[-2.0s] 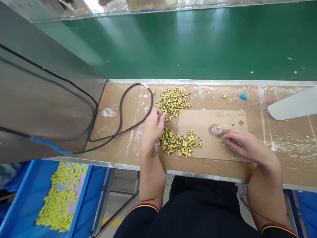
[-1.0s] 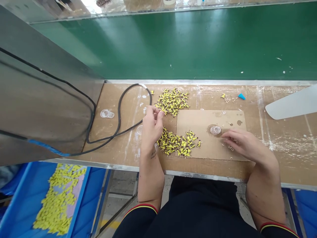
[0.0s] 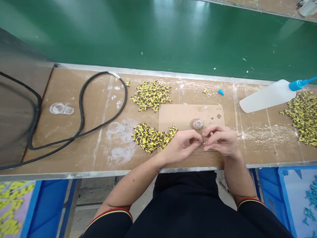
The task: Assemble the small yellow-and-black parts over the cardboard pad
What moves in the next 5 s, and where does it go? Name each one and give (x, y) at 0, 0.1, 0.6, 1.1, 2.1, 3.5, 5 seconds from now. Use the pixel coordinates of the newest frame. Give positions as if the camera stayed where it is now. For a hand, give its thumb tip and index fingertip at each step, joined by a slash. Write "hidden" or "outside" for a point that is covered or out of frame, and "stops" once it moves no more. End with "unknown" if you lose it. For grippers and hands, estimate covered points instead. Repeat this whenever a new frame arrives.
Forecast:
small yellow-and-black part: (203, 144) (203, 144) (199, 139) (195, 134) (184, 125) (196, 132) (198, 135)
tiny pale plastic peg: hidden hidden hidden (204, 131) (203, 122) (205, 128) (200, 134)
left hand: (202, 143)/(201, 147) (203, 144)/(202, 148) (202, 142)/(199, 146) (197, 133)/(195, 134) (186, 122)/(187, 120) (195, 132)/(197, 130) (196, 137)/(198, 139)
right hand: (204, 151)/(205, 148) (202, 152)/(205, 149) (201, 143)/(199, 144) (205, 131)/(203, 133) (204, 122)/(202, 124) (206, 128)/(205, 130) (199, 136)/(201, 139)

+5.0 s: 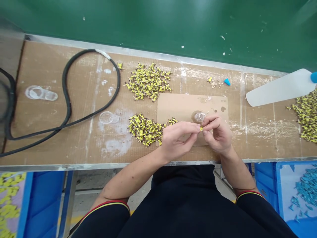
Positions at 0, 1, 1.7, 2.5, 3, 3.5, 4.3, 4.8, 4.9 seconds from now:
small yellow-and-black part: (202, 129) (191, 119) (157, 100) (137, 88) hidden hidden hidden hidden hidden
small yellow-and-black part: hidden hidden hidden hidden hidden hidden (176, 112) (185, 120) (186, 122)
left hand: (198, 132)/(202, 134) (190, 119)/(185, 112) (158, 103)/(149, 103) (140, 83)/(143, 81) (144, 109)/(148, 106) (172, 122)/(175, 122) (174, 115)/(180, 111) (180, 120)/(188, 124) (188, 125)/(196, 131)
right hand: (202, 131)/(204, 134) (206, 131)/(210, 122) (205, 130)/(205, 132) (201, 131)/(200, 134) (214, 124)/(213, 125) (220, 121)/(219, 124) (216, 125)/(215, 128) (225, 120)/(225, 125) (226, 123)/(226, 126)

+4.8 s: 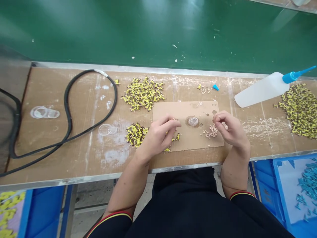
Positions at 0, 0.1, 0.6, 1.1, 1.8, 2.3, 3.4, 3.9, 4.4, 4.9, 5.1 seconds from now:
small yellow-and-black part: (178, 126) (179, 127) (189, 136) (185, 131) (180, 123) (186, 127) (188, 128) (188, 127) (181, 120) stops
left hand: (173, 126)/(181, 129) (181, 130)/(188, 134) (192, 136)/(195, 136) (189, 134)/(192, 137) (182, 126)/(186, 121) (186, 128)/(189, 125) (188, 129)/(193, 126) (189, 129)/(193, 126) (181, 121)/(184, 118) stops
right hand: (215, 123)/(215, 127) (216, 125)/(216, 128) (194, 138)/(196, 138) (193, 136)/(194, 134) (203, 123)/(203, 127) (200, 122)/(200, 126) (200, 122)/(200, 125) (200, 122)/(200, 126) (199, 122)/(199, 126) (198, 120)/(198, 123) (198, 121)/(198, 123)

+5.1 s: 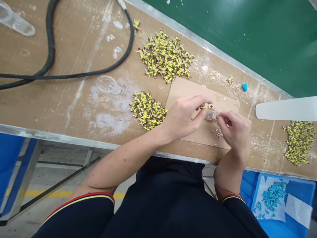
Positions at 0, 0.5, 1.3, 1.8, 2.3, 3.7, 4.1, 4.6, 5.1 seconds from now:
small yellow-and-black part: (207, 107) (207, 107) (216, 123) (218, 128) (218, 129) (220, 132) (215, 119) (155, 63) hidden
tiny pale plastic peg: (216, 116) (216, 117) (226, 126) (221, 131) (221, 131) hidden hidden hidden hidden
left hand: (205, 110)/(212, 106) (206, 110)/(212, 107) (220, 124)/(214, 123) (224, 132)/(211, 129) (220, 132)/(211, 130) (216, 134)/(216, 137) (208, 120)/(210, 122) (159, 61)/(163, 59) (175, 114)/(175, 112)
right hand: (218, 117)/(216, 119) (219, 116)/(217, 120) (226, 127)/(225, 131) (223, 131)/(223, 136) (222, 131)/(222, 136) (218, 136)/(222, 140) (218, 135)/(229, 131) (217, 133)/(218, 135) (229, 122)/(226, 122)

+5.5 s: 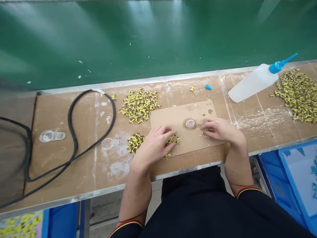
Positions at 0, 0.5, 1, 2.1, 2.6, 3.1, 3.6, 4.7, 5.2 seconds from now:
left hand: (174, 141)/(176, 137) (171, 137)/(176, 139) (164, 131)/(176, 129) (188, 137)/(190, 139) (185, 138)/(183, 140) (185, 138)/(186, 140) (167, 130)/(170, 126) (175, 124)/(170, 121) (173, 123)/(170, 120)
right hand: (204, 131)/(201, 132) (206, 129)/(205, 132) (209, 125)/(207, 129) (182, 138)/(180, 142) (182, 139)/(178, 142) (184, 140)/(182, 138) (195, 126)/(193, 127) (196, 121)/(195, 124) (197, 121)/(195, 124)

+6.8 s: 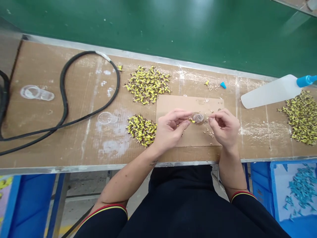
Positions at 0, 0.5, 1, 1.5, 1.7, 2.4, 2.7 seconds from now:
small yellow-and-black part: (192, 121) (185, 112) (186, 111) (185, 114) (190, 118) (195, 127) (197, 129)
tiny pale plastic peg: (208, 118) (204, 116) (203, 118) (208, 120) (208, 123) (204, 127) (203, 129)
left hand: (192, 123)/(194, 115) (185, 113)/(183, 110) (188, 114)/(183, 112) (192, 120)/(183, 118) (196, 123)/(189, 123) (200, 130)/(192, 130) (201, 130)/(194, 130)
right hand: (210, 118)/(208, 120) (205, 116)/(204, 119) (204, 117)/(203, 119) (209, 119)/(207, 121) (207, 123)/(207, 124) (205, 127)/(204, 130) (203, 128)/(202, 130)

